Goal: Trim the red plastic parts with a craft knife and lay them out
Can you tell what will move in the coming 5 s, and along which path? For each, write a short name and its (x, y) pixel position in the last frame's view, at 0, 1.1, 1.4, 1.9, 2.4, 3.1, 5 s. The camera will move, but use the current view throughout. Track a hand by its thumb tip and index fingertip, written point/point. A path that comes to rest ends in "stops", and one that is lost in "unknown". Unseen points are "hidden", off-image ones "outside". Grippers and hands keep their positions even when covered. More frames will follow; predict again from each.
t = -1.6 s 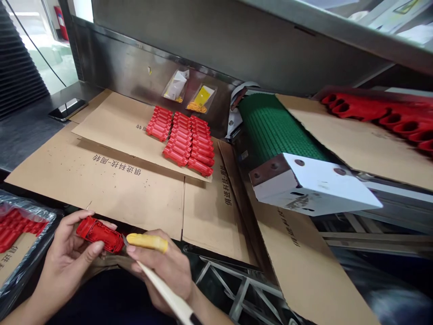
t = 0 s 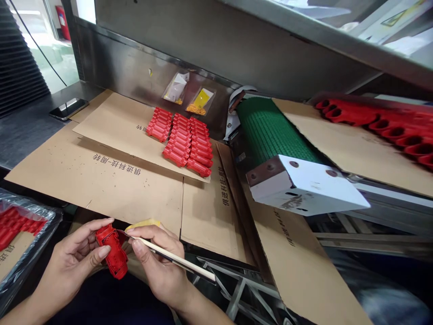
craft knife with cream handle: (170, 256) (172, 269) (157, 283) (176, 242) (163, 297) (159, 230) (208, 231)
red plastic tube part: (112, 250) (113, 246) (111, 241) (109, 242) (108, 232) (106, 250) (54, 156)
left hand: (112, 240)/(112, 222) (113, 239)/(111, 219) (111, 242)/(107, 219) (103, 230)/(104, 214) (104, 217)/(104, 203) (115, 221)/(126, 224) unknown
right hand: (134, 240)/(127, 236) (130, 248)/(124, 238) (123, 252)/(119, 239) (154, 250)/(144, 244) (124, 276)/(116, 262) (127, 231)/(126, 239) (177, 217)/(170, 214)

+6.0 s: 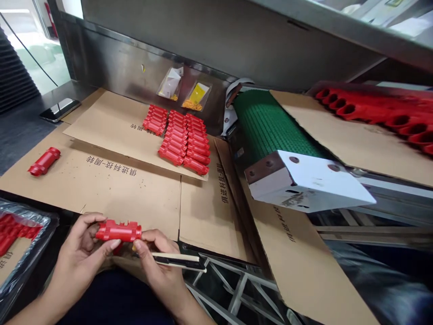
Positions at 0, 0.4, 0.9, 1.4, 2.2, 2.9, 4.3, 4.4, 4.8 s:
craft knife with cream handle: (170, 259) (169, 286) (178, 279) (169, 287) (163, 294) (156, 290) (160, 287) stops
red plastic tube part: (118, 232) (115, 235) (106, 227) (105, 223) (103, 232) (107, 231) (111, 241) stops
left hand: (115, 234)/(107, 221) (116, 220)/(106, 220) (108, 218)/(109, 203) (105, 215)/(102, 204) (104, 220)/(103, 205) (107, 220)/(104, 207) (113, 241)/(109, 238) stops
right hand: (139, 240)/(136, 246) (133, 250)/(127, 252) (137, 245)/(134, 238) (133, 258)/(127, 248) (123, 268)/(113, 261) (136, 250)/(125, 243) (128, 257)/(122, 247) stops

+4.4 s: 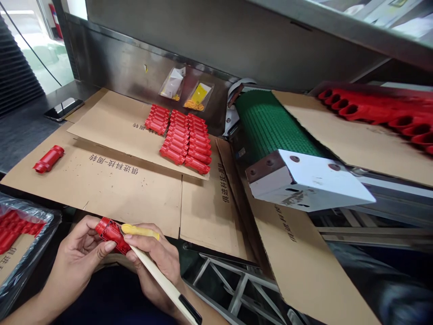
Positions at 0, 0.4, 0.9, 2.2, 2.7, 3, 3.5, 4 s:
craft knife with cream handle: (160, 279) (159, 280) (189, 239) (164, 283) (168, 287) (167, 291) (172, 252) (172, 281)
red plastic tube part: (114, 236) (114, 236) (115, 240) (101, 236) (99, 237) (101, 235) (107, 239) (102, 232)
left hand: (114, 238)/(110, 235) (115, 237)/(111, 235) (110, 231)/(108, 212) (107, 236)/(106, 225) (102, 234)/(102, 224) (103, 232)/(100, 218) (106, 230)/(102, 211) (97, 231)/(93, 205)
right hand: (130, 251)/(124, 241) (130, 253)/(123, 242) (163, 236)/(153, 231) (128, 260)/(121, 247) (131, 262)/(126, 251) (132, 265)/(126, 256) (135, 247)/(129, 240) (131, 260)/(124, 249)

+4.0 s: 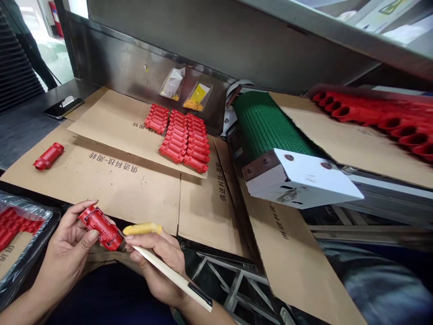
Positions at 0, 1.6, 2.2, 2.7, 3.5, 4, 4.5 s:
craft knife with cream handle: (170, 274) (164, 253) (173, 252) (156, 278) (171, 264) (157, 279) (156, 285)
right hand: (131, 254)/(124, 243) (134, 248)/(130, 238) (137, 239)/(134, 233) (126, 253)/(120, 239) (136, 245)/(133, 235) (124, 256)/(119, 243) (125, 260)/(121, 246)

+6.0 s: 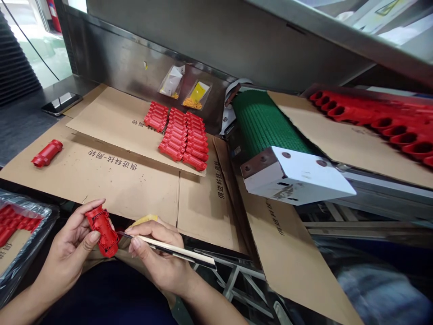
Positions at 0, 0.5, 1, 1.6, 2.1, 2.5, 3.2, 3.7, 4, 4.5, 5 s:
craft knife with cream handle: (171, 248) (169, 257) (171, 252) (159, 239) (175, 223) (181, 240) (175, 248) (159, 257) (160, 258) (166, 263) (178, 249)
red plastic tube part: (104, 230) (99, 229) (100, 229) (102, 230) (97, 219) (108, 218) (114, 226) (115, 230) (116, 231) stops
right hand: (132, 239)/(125, 235) (132, 244)/(125, 240) (131, 242)/(125, 238) (119, 237)/(116, 238) (143, 217)/(149, 232) (136, 230)/(141, 241) (141, 223)/(134, 218) (126, 234)/(119, 223) (127, 236)/(122, 224) (131, 236)/(125, 227) (138, 233)/(133, 228)

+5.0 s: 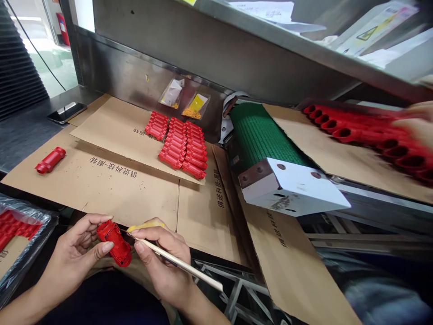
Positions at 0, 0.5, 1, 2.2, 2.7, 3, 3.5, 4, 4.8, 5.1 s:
craft knife with cream handle: (175, 260) (172, 254) (173, 252) (160, 242) (156, 239) (167, 233) (185, 236) (193, 249) (170, 236) (176, 252)
red plastic tube part: (114, 243) (115, 249) (115, 249) (116, 241) (113, 236) (112, 235) (64, 171) (61, 160) stops
red plastic tube part: (154, 135) (154, 135) (154, 135) (154, 135) (154, 135) (154, 135) (154, 135) (154, 135) (124, 227) (123, 228)
left hand: (114, 238)/(110, 221) (115, 240)/(114, 223) (114, 241)/(114, 223) (114, 243)/(120, 223) (111, 234)/(107, 215) (107, 222)/(108, 206) (81, 167)/(72, 164) (144, 139)/(142, 130) (119, 231)/(118, 226) (111, 230)/(107, 221)
right hand: (136, 242)/(131, 237) (135, 238)/(129, 236) (136, 236)/(129, 235) (127, 232)/(119, 236) (131, 233)/(130, 242) (137, 241)/(144, 254) (152, 224)/(145, 227) (158, 227)/(154, 240) (139, 229)/(141, 232) (141, 232)/(141, 240)

